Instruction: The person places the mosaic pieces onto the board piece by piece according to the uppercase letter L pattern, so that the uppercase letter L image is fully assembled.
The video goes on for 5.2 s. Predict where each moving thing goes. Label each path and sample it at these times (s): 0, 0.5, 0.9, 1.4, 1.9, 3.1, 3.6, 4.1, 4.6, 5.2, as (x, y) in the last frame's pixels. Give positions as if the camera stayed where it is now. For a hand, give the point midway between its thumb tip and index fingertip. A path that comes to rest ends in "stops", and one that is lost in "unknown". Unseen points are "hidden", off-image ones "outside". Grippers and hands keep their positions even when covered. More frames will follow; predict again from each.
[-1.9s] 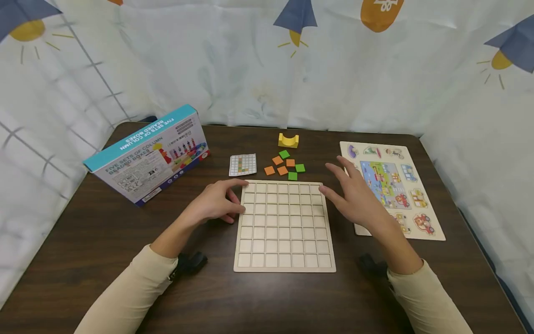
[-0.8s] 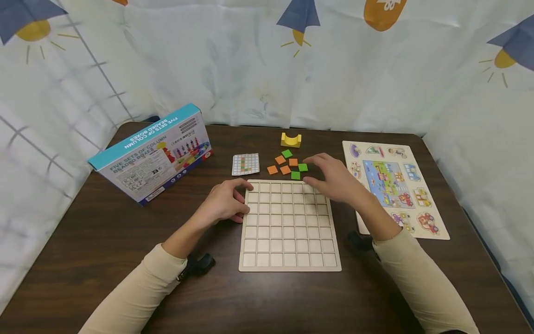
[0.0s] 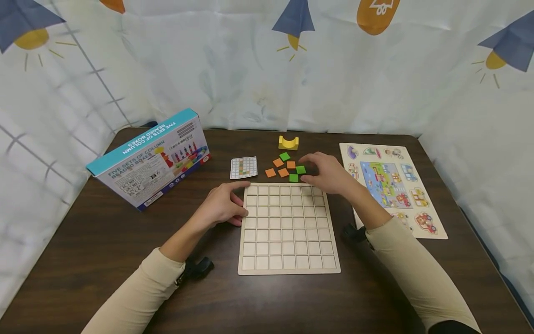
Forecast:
orange square tile: (291, 165) (291, 165) (291, 165) (291, 165) (290, 164) (276, 193) (274, 199) stops
right hand: (293, 171) (294, 170) (290, 167) (284, 165) (283, 164) (269, 196) (266, 203) (267, 203) (275, 191) (288, 173)

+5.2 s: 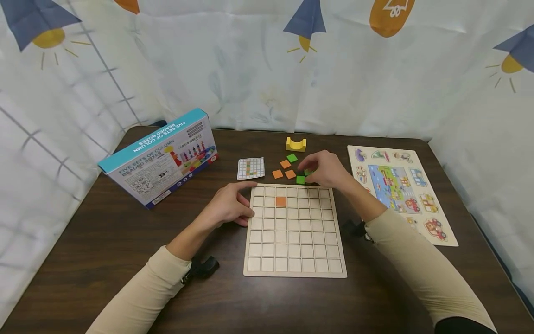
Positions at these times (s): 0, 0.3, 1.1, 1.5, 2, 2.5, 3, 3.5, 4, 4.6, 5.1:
green square tile: (307, 172) (308, 171) (308, 171) (309, 171) (305, 175) (297, 186) (289, 201) (284, 210) stops
right hand: (295, 175) (300, 172) (302, 172) (302, 172) (298, 176) (290, 188) (282, 203) (276, 214) (274, 216) (273, 215) (279, 199)

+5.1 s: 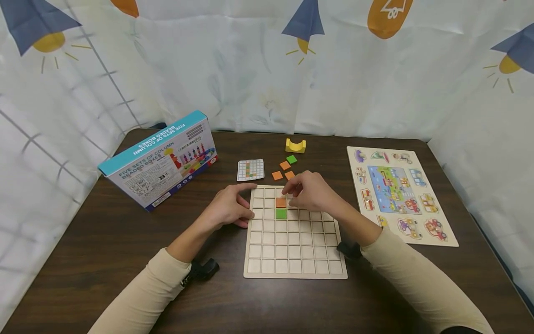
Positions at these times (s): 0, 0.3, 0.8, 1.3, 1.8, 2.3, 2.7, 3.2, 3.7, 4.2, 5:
orange square tile: (290, 174) (290, 174) (290, 174) (290, 176) (290, 175) (290, 175) (290, 181) (289, 188) (286, 202) (284, 214) (281, 225)
right hand: (279, 200) (283, 188) (282, 177) (282, 177) (281, 176) (282, 177) (282, 183) (281, 192) (279, 204) (278, 217) (275, 229)

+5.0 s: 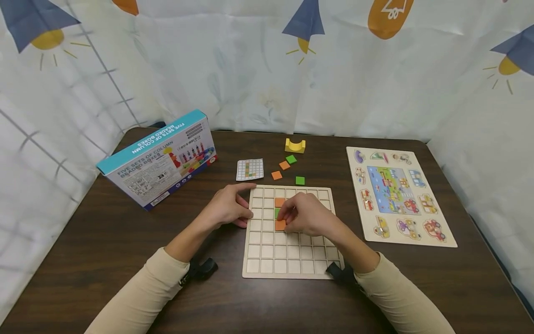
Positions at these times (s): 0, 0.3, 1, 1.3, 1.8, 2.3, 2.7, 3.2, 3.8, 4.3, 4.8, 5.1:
green square tile: (300, 181) (300, 181) (300, 181) (300, 181) (300, 181) (299, 180) (300, 177) (297, 181) (296, 190) (292, 205) (286, 216) (285, 221)
right hand: (275, 229) (274, 229) (286, 201) (296, 184) (293, 182) (294, 180) (294, 177) (292, 181) (290, 191) (286, 206) (279, 218) (279, 223)

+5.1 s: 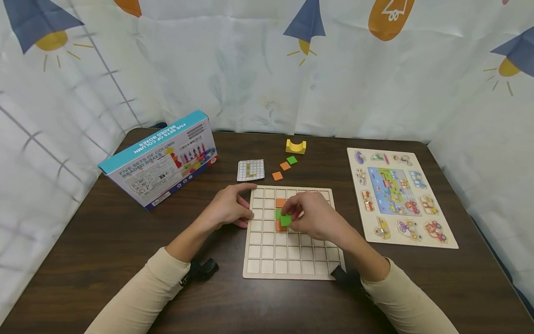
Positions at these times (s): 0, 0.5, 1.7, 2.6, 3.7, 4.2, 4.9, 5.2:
green square tile: (285, 221) (283, 232) (281, 238) stops
right hand: (279, 224) (278, 236) (275, 242) (274, 199) (270, 177) (270, 177) (272, 181) (272, 185)

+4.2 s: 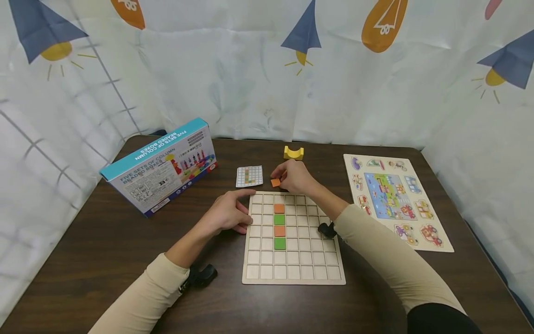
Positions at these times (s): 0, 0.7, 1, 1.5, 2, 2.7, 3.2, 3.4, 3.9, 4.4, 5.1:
orange square tile: (275, 183) (278, 185) (278, 188) (282, 200) (282, 220) (281, 240) (280, 253) stops
right hand: (268, 182) (271, 186) (271, 190) (275, 202) (276, 222) (275, 244) (274, 257) (274, 260) (274, 260) (274, 244) (285, 176)

